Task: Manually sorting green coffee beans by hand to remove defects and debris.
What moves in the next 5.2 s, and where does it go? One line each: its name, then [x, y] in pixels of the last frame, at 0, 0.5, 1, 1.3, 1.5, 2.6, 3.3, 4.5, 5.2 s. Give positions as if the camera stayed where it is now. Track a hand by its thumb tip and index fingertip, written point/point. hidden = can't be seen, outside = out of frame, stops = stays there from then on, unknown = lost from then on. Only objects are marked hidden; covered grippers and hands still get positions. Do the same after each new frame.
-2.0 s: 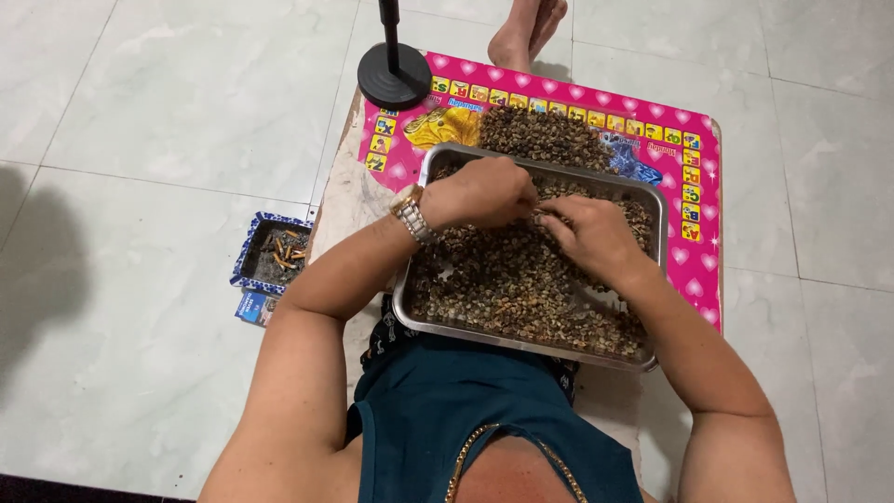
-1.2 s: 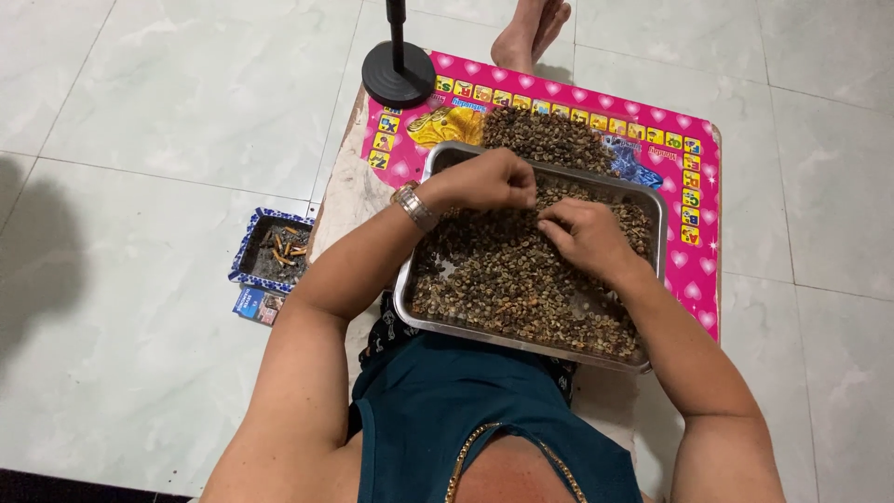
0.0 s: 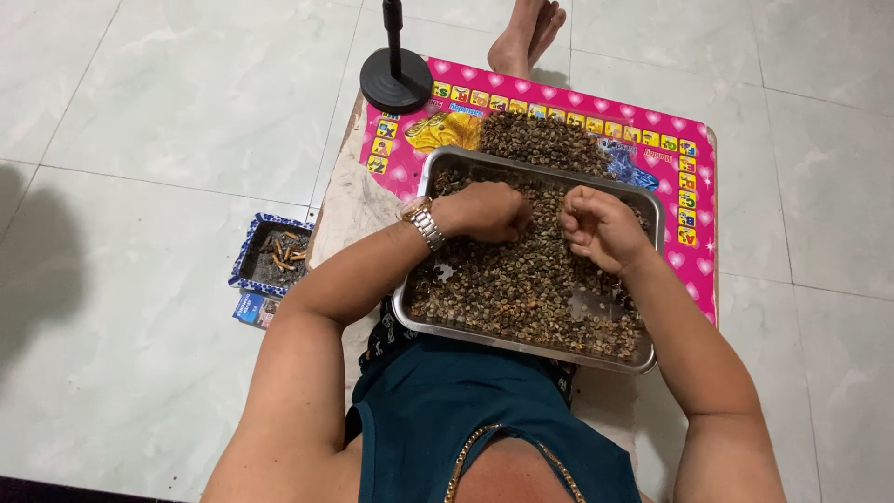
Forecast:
left hand: [516, 237]/[512, 232] [531, 195]/[519, 207] [515, 236]/[512, 233] [522, 202]/[516, 195] [534, 213]/[515, 212] [510, 238]/[507, 236] [529, 210]/[515, 210] [537, 203]/[511, 213] [503, 135]/[494, 140]
right hand: [573, 198]/[568, 205] [540, 240]/[538, 233] [569, 201]/[569, 210] [545, 232]/[543, 223] [541, 242]/[542, 240] [536, 244]/[535, 239] [575, 203]/[565, 218] [569, 197]/[564, 222] [583, 176]/[587, 169]

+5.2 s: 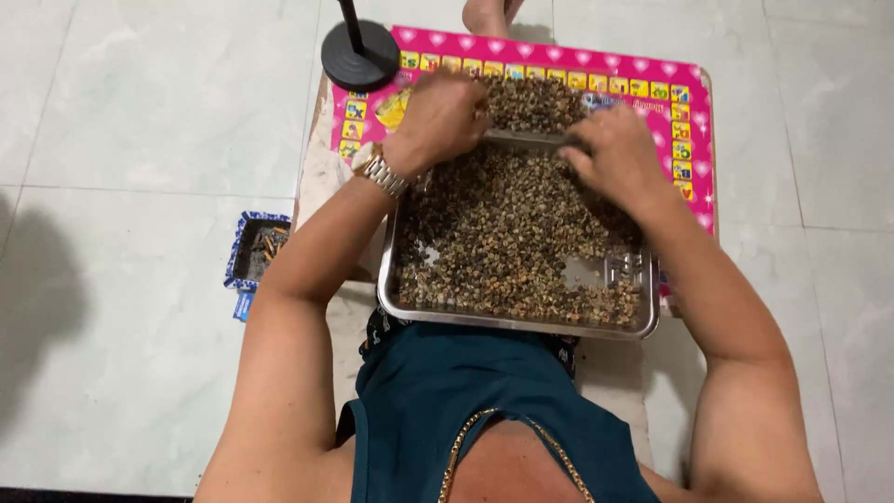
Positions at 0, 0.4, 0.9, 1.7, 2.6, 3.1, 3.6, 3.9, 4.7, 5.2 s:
left hand: [477, 110]/[468, 116] [467, 146]/[463, 130] [464, 155]/[461, 137] [508, 215]/[506, 209] [496, 216]/[493, 213] [513, 162]/[502, 171] [496, 220]/[498, 213] [511, 198]/[506, 200] [509, 210]/[501, 210] [508, 215]/[506, 205]
right hand: [568, 144]/[572, 137] [564, 157]/[569, 138] [563, 163]/[566, 142] [527, 210]/[528, 206] [524, 212]/[524, 207] [554, 164]/[554, 170] [523, 228]/[524, 211] [528, 209]/[527, 209] [524, 226]/[523, 219] [532, 205]/[533, 200]

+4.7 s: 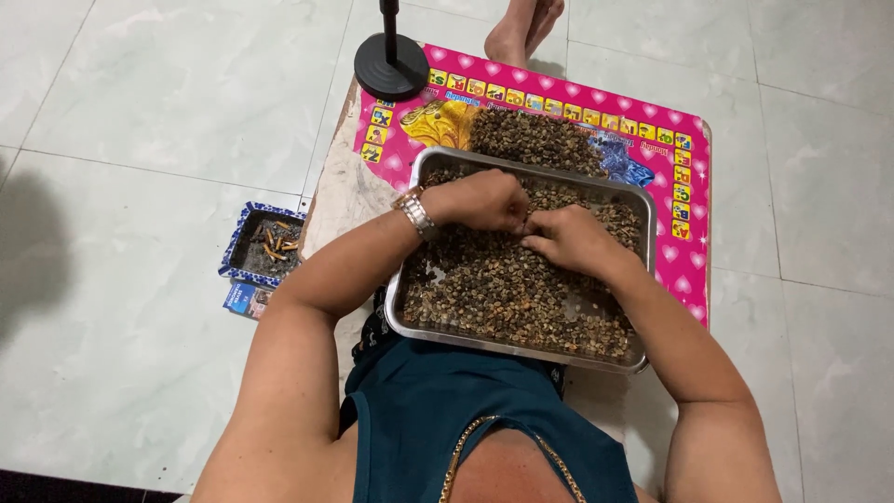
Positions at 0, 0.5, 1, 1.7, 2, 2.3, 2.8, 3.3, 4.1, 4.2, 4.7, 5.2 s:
left hand: [520, 225]/[511, 225] [518, 231]/[515, 221] [508, 228]/[504, 225] [509, 218]/[505, 213] [507, 225]/[503, 224] [533, 180]/[525, 191] [502, 240]/[502, 234] [498, 253]/[497, 247] [512, 209]/[511, 204] [505, 217]/[509, 209] [535, 200]/[508, 209] [566, 74]/[560, 96]
right hand: [531, 243]/[529, 237] [539, 225]/[540, 220] [564, 205]/[560, 206] [528, 235]/[529, 232] [548, 211]/[546, 212] [572, 197]/[560, 191] [524, 232]/[525, 229] [524, 255]/[530, 246] [526, 242]/[531, 242] [534, 233]/[534, 234] [547, 199]/[553, 217] [540, 213]/[551, 226]

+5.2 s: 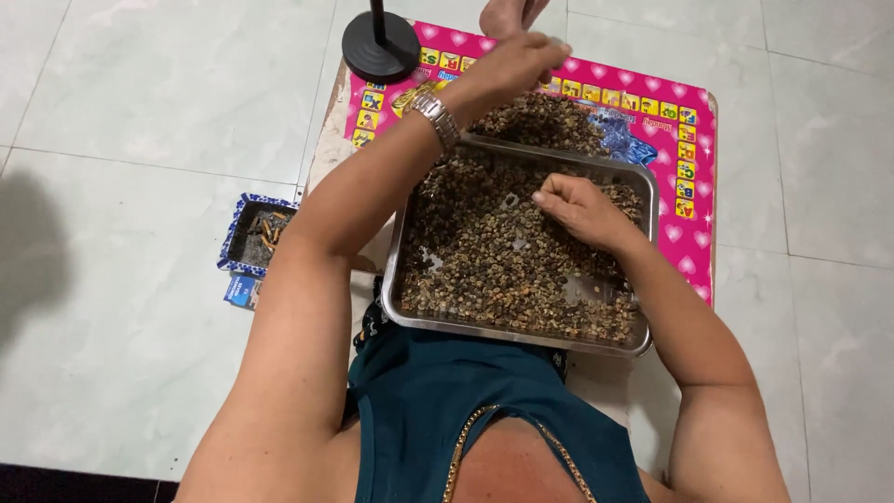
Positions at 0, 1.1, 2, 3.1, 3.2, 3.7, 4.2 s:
left hand: [562, 51]/[556, 75] [498, 243]/[502, 229] [514, 181]/[504, 193] [504, 164]/[504, 156] [505, 168]/[503, 160] [496, 191]/[495, 182] [496, 192]/[494, 183]
right hand: [537, 199]/[549, 212] [520, 253]/[535, 229] [558, 197]/[556, 207] [575, 116]/[582, 93] [554, 142]/[562, 110] [490, 269]/[500, 253] [522, 212]/[526, 210]

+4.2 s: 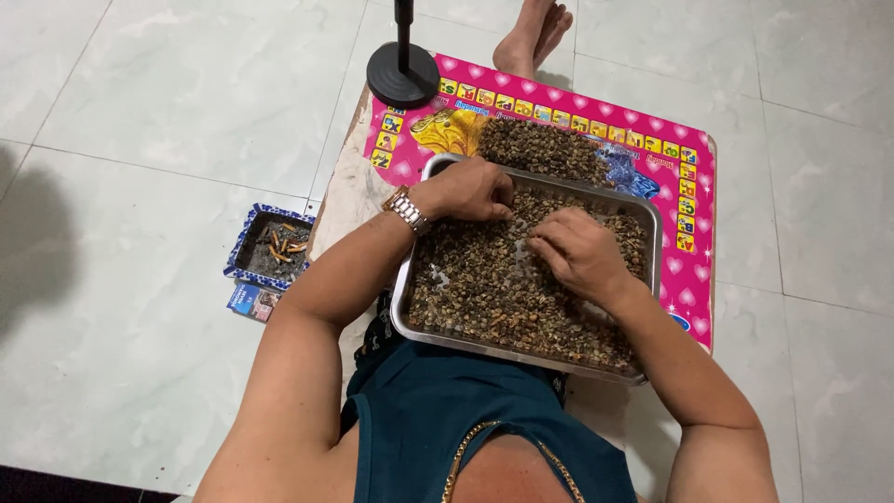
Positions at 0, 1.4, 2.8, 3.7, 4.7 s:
left hand: [507, 215]/[505, 207] [515, 247]/[515, 234] [522, 240]/[513, 240] [502, 244]/[495, 245] [504, 274]/[503, 258]
right hand: [532, 236]/[536, 234] [569, 215]/[554, 208] [531, 254]/[532, 248] [539, 246]/[543, 245] [530, 256]/[536, 249]

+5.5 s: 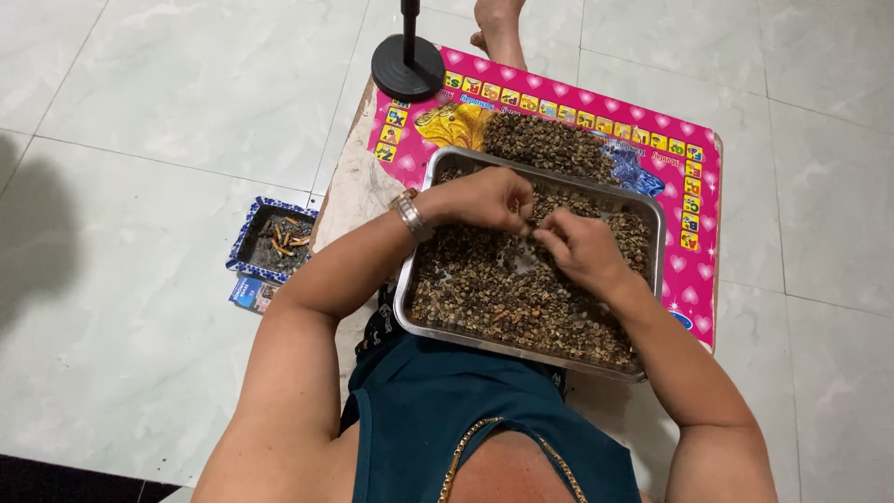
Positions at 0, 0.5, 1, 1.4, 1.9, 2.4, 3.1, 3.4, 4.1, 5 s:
left hand: [524, 228]/[523, 223] [508, 243]/[504, 247] [514, 210]/[513, 212] [506, 256]/[509, 241] [510, 264]/[504, 257] [520, 236]/[506, 239] [519, 223]/[508, 227] [518, 202]/[504, 208] [514, 232]/[509, 228] [497, 251]/[499, 245]
right hand: [541, 233]/[549, 232] [574, 209]/[570, 214] [527, 248]/[530, 237] [532, 239]/[534, 238] [546, 235]/[541, 235] [520, 260]/[522, 253] [537, 240]/[537, 240] [556, 228]/[548, 223] [526, 249]/[526, 244] [531, 246]/[532, 231]

